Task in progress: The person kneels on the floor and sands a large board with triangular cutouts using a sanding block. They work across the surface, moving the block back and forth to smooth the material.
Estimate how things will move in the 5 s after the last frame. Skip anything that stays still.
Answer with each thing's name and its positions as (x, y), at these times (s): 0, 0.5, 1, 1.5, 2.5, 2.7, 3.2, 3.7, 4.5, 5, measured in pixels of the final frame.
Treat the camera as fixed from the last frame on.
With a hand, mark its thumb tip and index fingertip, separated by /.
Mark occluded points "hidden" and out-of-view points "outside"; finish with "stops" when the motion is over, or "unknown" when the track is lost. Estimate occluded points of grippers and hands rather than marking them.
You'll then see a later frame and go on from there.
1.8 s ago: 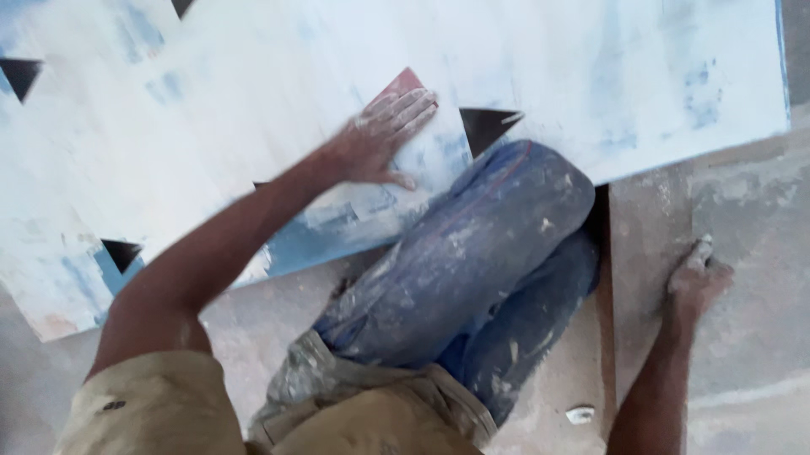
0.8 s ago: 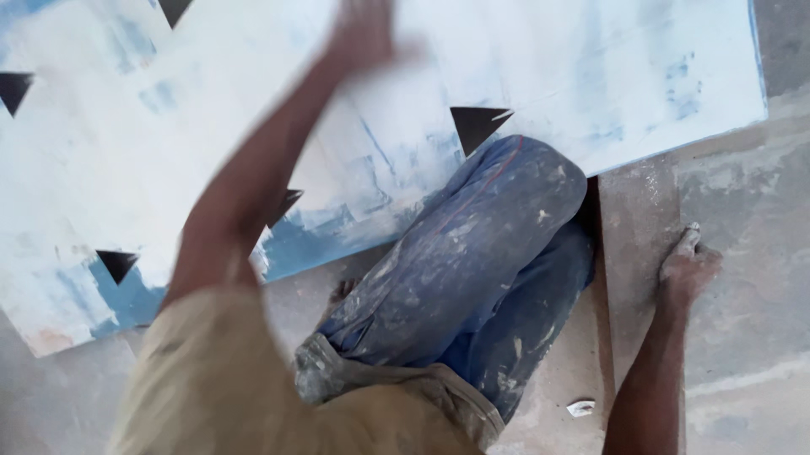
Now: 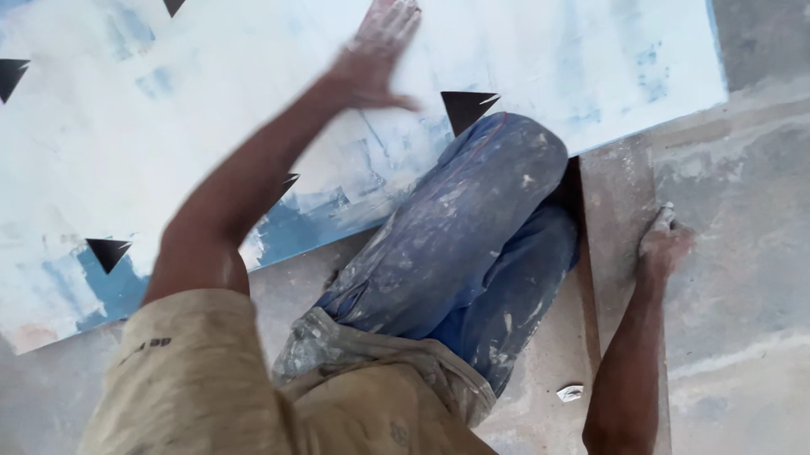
red sandpaper block: (387, 18) (385, 126) (376, 77) (384, 96) (399, 132) (399, 132) (399, 132) (411, 152) (429, 180) (489, 155)
left hand: (424, 77)/(404, 6) (399, 181)/(414, 111) (379, 136)/(381, 73) (385, 50)/(346, 9) (253, 208)/(199, 195) (247, 216)/(192, 204) (247, 213)/(186, 212) (224, 221)/(155, 212) (238, 227)/(213, 220) (241, 229)/(217, 219)
right hand: (675, 208)/(674, 223) (675, 207)/(676, 225) (676, 209)/(676, 228) (683, 208)/(685, 227) (663, 184)/(685, 184) (655, 189)/(684, 187) (656, 189)/(684, 182) unknown

